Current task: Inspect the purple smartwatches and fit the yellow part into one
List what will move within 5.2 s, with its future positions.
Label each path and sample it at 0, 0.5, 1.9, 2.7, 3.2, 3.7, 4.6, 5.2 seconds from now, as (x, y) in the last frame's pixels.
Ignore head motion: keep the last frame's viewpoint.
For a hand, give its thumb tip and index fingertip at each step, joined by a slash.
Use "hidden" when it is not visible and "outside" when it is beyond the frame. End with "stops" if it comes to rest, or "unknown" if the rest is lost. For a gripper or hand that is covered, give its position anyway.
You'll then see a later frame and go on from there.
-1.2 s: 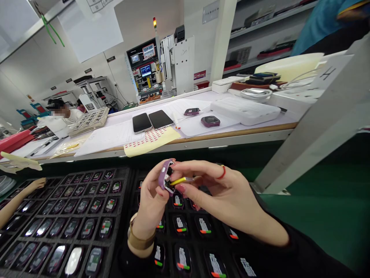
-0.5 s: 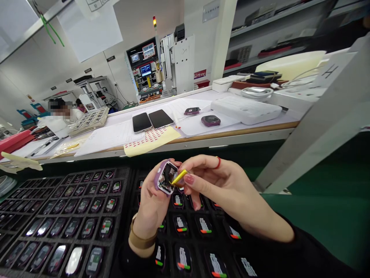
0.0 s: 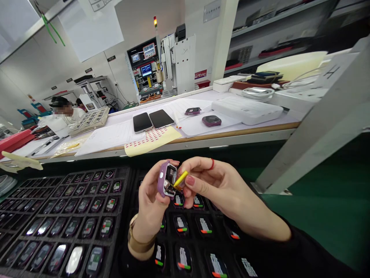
purple smartwatch: (167, 179) (170, 175) (175, 177) (171, 175) (170, 175) (168, 177) (172, 177) (176, 175)
yellow-edged battery part: (181, 179) (185, 177) (200, 173) (189, 176) (185, 184) (180, 181) (179, 176) (183, 179)
left hand: (163, 197)/(169, 163) (167, 189)/(168, 160) (170, 185)/(177, 162) (165, 186)/(173, 161) (162, 187)/(173, 161) (158, 186)/(172, 164) (164, 187)/(172, 163) (174, 190)/(176, 161)
right hand: (180, 179)/(180, 178) (174, 181)/(177, 175) (185, 172)/(185, 177) (180, 180)/(175, 179) (185, 182)/(175, 187) (180, 177)/(174, 175) (183, 174)/(175, 169) (181, 175)/(183, 177)

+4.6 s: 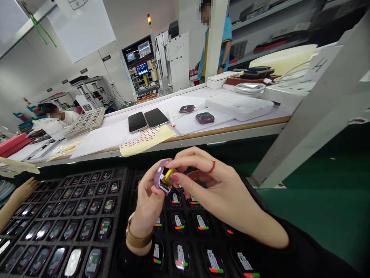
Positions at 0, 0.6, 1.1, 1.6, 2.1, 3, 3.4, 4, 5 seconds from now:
purple smartwatch: (164, 177) (167, 175) (167, 174) (162, 172) (162, 175) (176, 192) (160, 175) (151, 173) (151, 167)
yellow-edged battery part: (169, 176) (173, 178) (172, 177) (168, 172) (171, 172) (181, 188) hidden hidden hidden
purple smartwatch: hidden hidden hidden hidden (177, 186) (177, 186) (177, 186) (177, 186) (163, 162)
left hand: (155, 187)/(164, 162) (165, 190)/(167, 160) (166, 187)/(167, 159) (162, 183)/(161, 158) (160, 189)/(161, 160) (179, 212)/(183, 175) (173, 184)/(159, 161) (162, 179)/(149, 158) (158, 173)/(151, 157)
right hand: (173, 174)/(165, 169) (171, 175)/(172, 177) (174, 172)/(168, 175) (170, 170)/(163, 172) (171, 171)/(169, 167) (166, 186)/(171, 154) (170, 153)/(166, 181) (174, 175)/(173, 173) (157, 169)/(159, 160)

